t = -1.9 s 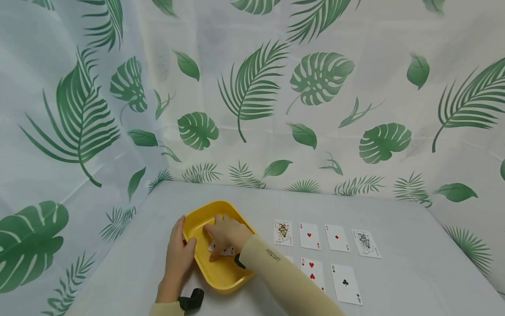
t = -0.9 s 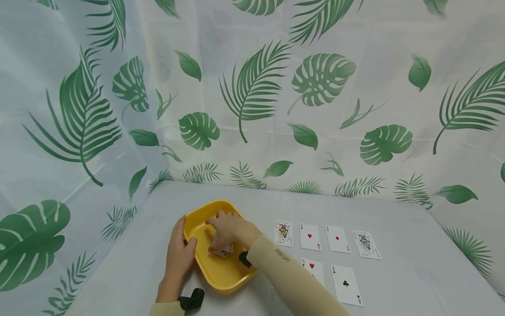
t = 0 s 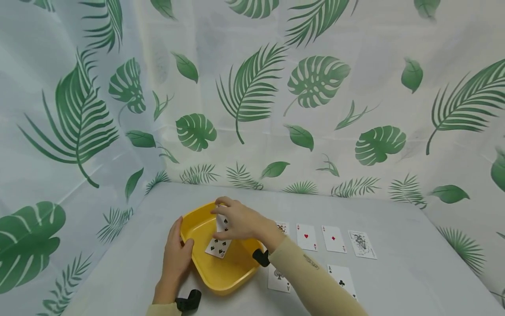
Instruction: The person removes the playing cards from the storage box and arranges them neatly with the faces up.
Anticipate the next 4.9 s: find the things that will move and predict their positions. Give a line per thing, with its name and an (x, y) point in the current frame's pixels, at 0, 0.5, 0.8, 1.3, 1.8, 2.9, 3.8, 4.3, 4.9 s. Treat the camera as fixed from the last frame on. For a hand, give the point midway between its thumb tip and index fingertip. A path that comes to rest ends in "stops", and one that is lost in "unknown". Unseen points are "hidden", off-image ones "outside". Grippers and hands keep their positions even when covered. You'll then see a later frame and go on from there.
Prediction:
three of spades playing card: (223, 221) (245, 224) (265, 226) (298, 237) (328, 248) (374, 280) (374, 283) (376, 289) (376, 289)
right hand: (221, 224) (244, 228) (264, 231) (293, 242) (320, 255) (367, 288) (366, 285) (341, 250) (281, 221)

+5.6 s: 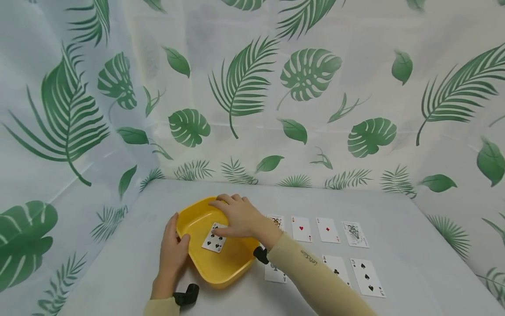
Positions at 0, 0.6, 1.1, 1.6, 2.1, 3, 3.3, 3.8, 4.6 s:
six of spades playing card: (215, 237) (215, 240) (212, 239) (212, 239) (210, 219) (266, 223) (280, 234) (288, 264) (275, 304)
right hand: (220, 217) (209, 229) (216, 235) (216, 235) (214, 218) (268, 230) (279, 241) (289, 272) outside

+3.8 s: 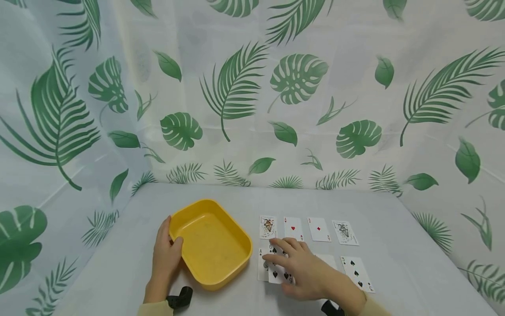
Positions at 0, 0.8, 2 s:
six of spades playing card: (280, 263) (267, 303) (269, 307)
right hand: (280, 270) outside unknown

